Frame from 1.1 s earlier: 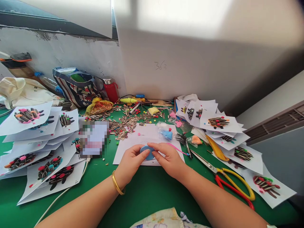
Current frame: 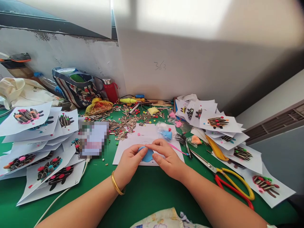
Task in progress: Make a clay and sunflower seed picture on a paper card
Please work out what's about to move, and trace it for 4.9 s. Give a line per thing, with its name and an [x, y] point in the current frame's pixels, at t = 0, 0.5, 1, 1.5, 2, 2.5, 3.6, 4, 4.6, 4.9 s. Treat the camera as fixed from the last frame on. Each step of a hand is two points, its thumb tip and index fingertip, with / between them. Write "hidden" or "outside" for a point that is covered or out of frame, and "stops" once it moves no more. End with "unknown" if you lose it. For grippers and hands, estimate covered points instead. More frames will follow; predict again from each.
left hand: [148, 148]/[149, 149] [149, 150]/[149, 148] [153, 155]/[153, 153] [151, 152]/[154, 152] [149, 149]/[151, 151] [146, 148]/[149, 148] [151, 152]/[151, 150] stops
right hand: [154, 155]/[146, 145] [154, 157]/[145, 147] [154, 157]/[146, 149] [153, 158]/[144, 150] [154, 157]/[145, 147] [155, 155]/[148, 145] [153, 150]/[153, 153] [153, 152]/[151, 153] [153, 152]/[151, 151] [154, 150]/[153, 150]

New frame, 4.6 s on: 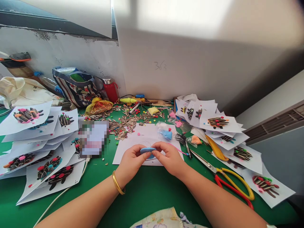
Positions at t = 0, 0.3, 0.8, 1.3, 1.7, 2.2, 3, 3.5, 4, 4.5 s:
left hand: [152, 152]/[150, 151] [151, 152]/[150, 148] [150, 150]/[150, 151] [143, 144]/[147, 146] [150, 151]/[144, 140] [151, 151]/[149, 149] [152, 153]/[149, 149] [152, 153]/[150, 151] [150, 150]/[148, 152] [150, 151]/[149, 149]
right hand: [153, 152]/[151, 151] [154, 149]/[153, 150] [153, 150]/[152, 151] [157, 152]/[150, 142] [152, 152]/[150, 148] [152, 151]/[150, 154] [152, 151]/[152, 150] [153, 151]/[151, 152] [151, 155]/[150, 157] [151, 155]/[148, 156]

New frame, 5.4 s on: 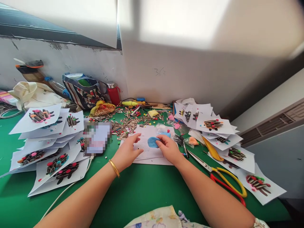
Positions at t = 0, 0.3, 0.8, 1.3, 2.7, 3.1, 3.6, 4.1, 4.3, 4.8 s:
flattened blue clay piece: [153, 142] [151, 142] [149, 140] [148, 148] [150, 147] [150, 147] [151, 148] [149, 149] stops
left hand: [141, 148]/[141, 134] [140, 155]/[141, 140] [141, 155]/[142, 137] [144, 159]/[146, 141] [146, 162]/[152, 154] [146, 162]/[151, 153] [151, 164]/[154, 150] [148, 156]/[151, 144] [148, 155]/[151, 144] [148, 157]/[153, 151]
right hand: [157, 142]/[154, 141] [154, 141]/[152, 140] [152, 139]/[151, 138] [151, 146]/[148, 145] [158, 144]/[152, 141] [158, 149]/[151, 144] [159, 151]/[151, 144] [159, 152]/[151, 147] [157, 152]/[151, 148] [158, 156]/[154, 152]

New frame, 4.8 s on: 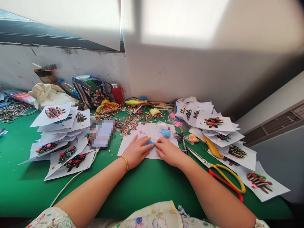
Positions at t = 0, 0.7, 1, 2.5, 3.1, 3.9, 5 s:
left hand: [148, 152]/[153, 147] [147, 151]/[149, 138] stops
right hand: [158, 151]/[154, 147] [156, 162]/[153, 149] [158, 148]/[156, 146] [146, 148]/[153, 145] [145, 148]/[152, 144] [151, 154]/[144, 150] [154, 144]/[149, 139]

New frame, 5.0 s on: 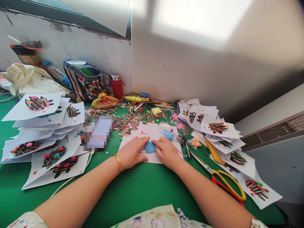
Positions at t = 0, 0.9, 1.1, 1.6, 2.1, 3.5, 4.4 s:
right hand: [157, 147]/[151, 141] [160, 145]/[153, 141] [159, 146]/[152, 143] [161, 147]/[154, 143] [162, 151]/[155, 147] [159, 149]/[153, 142] [152, 153]/[146, 145]

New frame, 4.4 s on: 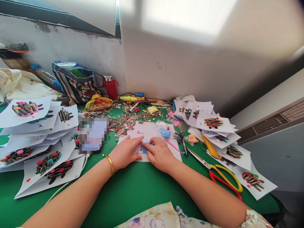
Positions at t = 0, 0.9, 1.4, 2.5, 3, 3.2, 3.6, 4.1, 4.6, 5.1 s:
left hand: [140, 157]/[145, 137] [139, 156]/[145, 137] [139, 156]/[145, 136] [139, 155]/[145, 143] [139, 155]/[145, 142] [140, 155]/[145, 142] [143, 154]/[146, 140] [143, 159]/[149, 143] stops
right hand: [149, 152]/[142, 145] [149, 153]/[141, 148] [149, 153]/[141, 148] [155, 147]/[148, 138] [151, 154]/[143, 150] [152, 152]/[144, 146] [154, 150]/[147, 142] [158, 149]/[149, 143] [156, 151]/[151, 141] [153, 147]/[150, 138]

